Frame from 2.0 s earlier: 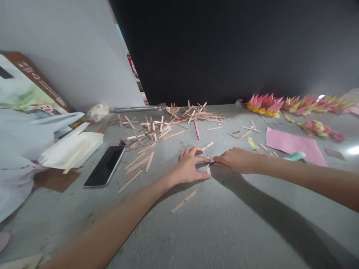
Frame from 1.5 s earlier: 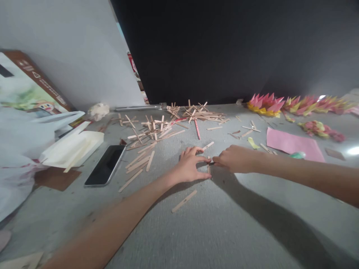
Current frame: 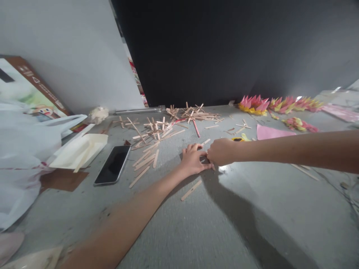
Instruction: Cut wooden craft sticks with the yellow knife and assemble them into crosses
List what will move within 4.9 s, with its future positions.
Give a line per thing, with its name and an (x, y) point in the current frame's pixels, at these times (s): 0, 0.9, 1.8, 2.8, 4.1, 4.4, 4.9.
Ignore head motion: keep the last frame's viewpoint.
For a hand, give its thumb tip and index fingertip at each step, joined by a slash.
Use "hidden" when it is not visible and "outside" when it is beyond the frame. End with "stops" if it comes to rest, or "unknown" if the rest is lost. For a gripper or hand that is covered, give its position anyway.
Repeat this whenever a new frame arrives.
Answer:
yellow and black utility knife: (235, 140) (233, 157) (229, 162) (236, 173) (216, 157) stops
short wooden craft stick: (211, 164) hidden (208, 159) (200, 151) (202, 149) stops
left hand: (215, 167)/(208, 159) (217, 165)/(209, 159) (212, 166)/(206, 154) (202, 151)/(205, 152) (207, 154)/(201, 139) stops
right hand: (216, 162)/(219, 162) (213, 161)/(222, 162) (209, 155)/(218, 156) (229, 179)/(235, 181) (212, 156)/(208, 157) stops

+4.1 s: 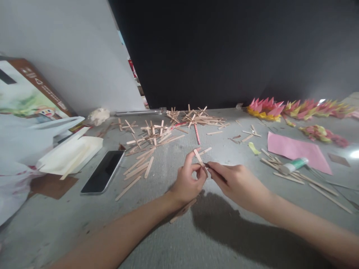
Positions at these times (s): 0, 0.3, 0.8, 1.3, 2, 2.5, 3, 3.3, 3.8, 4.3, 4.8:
yellow and black utility knife: (216, 173) (216, 173) (216, 174) (218, 174) (229, 181) (228, 178) (227, 177) stops
left hand: (206, 169)/(200, 150) (206, 170)/(201, 150) (205, 171)/(202, 150) (206, 174)/(210, 153) (208, 167)/(204, 151) (209, 168)/(204, 150) (210, 168)/(204, 152) (210, 168)/(204, 152) (207, 166)/(207, 154) stops
right hand: (211, 173)/(207, 171) (211, 173)/(204, 170) (211, 173)/(204, 170) (215, 175)/(213, 183) (210, 160)/(212, 169) (208, 160)/(211, 167) (206, 164)/(208, 169) stops

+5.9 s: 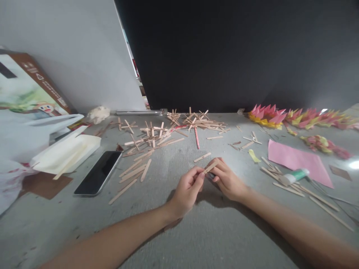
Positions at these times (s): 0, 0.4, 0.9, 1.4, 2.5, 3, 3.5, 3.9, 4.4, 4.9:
short wooden craft stick: (210, 168) (209, 170) (209, 171) (210, 170) (211, 172) stops
left hand: (204, 173)/(206, 178) (205, 174)/(207, 181) (205, 175)/(206, 183) (205, 174)/(207, 181) (207, 174)/(209, 184) (207, 175)/(210, 184) (207, 176)/(210, 184) (207, 176)/(210, 185) stops
right hand: (215, 181)/(205, 178) (209, 176)/(208, 178) (209, 175)/(207, 178) (208, 176)/(206, 177) (212, 175)/(209, 180) (211, 176)/(209, 181) stops

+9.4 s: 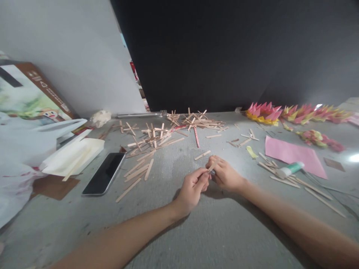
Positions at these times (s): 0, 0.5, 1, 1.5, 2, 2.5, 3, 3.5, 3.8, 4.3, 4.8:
yellow and black utility knife: (214, 173) (214, 173) (214, 172) (213, 171) (211, 171) (217, 161) (216, 164) (217, 163) (221, 171) (228, 199) (229, 200)
short wooden craft stick: (211, 168) (211, 169) (211, 169) (210, 167) (209, 166) (200, 157) (202, 164) (203, 164) (200, 159) (202, 161) (206, 162)
left hand: (209, 172)/(210, 181) (210, 172)/(210, 182) (210, 172)/(210, 182) (208, 171)/(209, 180) (208, 170)/(209, 179) (199, 165)/(203, 167) (204, 169)/(201, 175) (203, 168)/(200, 174) (200, 167)/(199, 167) (201, 169)/(201, 170) (203, 170)/(202, 174)
right hand: (213, 172)/(209, 175) (213, 172)/(209, 175) (213, 172)/(209, 174) (212, 171)/(208, 173) (212, 171)/(208, 173) (214, 162)/(210, 162) (203, 165)/(210, 173) (204, 164)/(210, 170) (210, 160)/(212, 164) (208, 176)/(214, 188) (210, 177)/(213, 187)

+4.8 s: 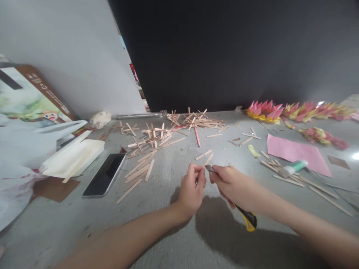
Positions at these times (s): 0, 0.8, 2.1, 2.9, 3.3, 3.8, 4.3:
yellow and black utility knife: (232, 200) (224, 199) (212, 168) hidden hidden hidden hidden
left hand: (205, 170)/(204, 173) (203, 169)/(200, 173) (204, 166)/(204, 172) (208, 168)/(209, 177) (211, 170)/(211, 181) stops
right hand: (212, 177)/(215, 186) (202, 173)/(207, 183) (212, 166)/(204, 166) (216, 168)/(210, 173) stops

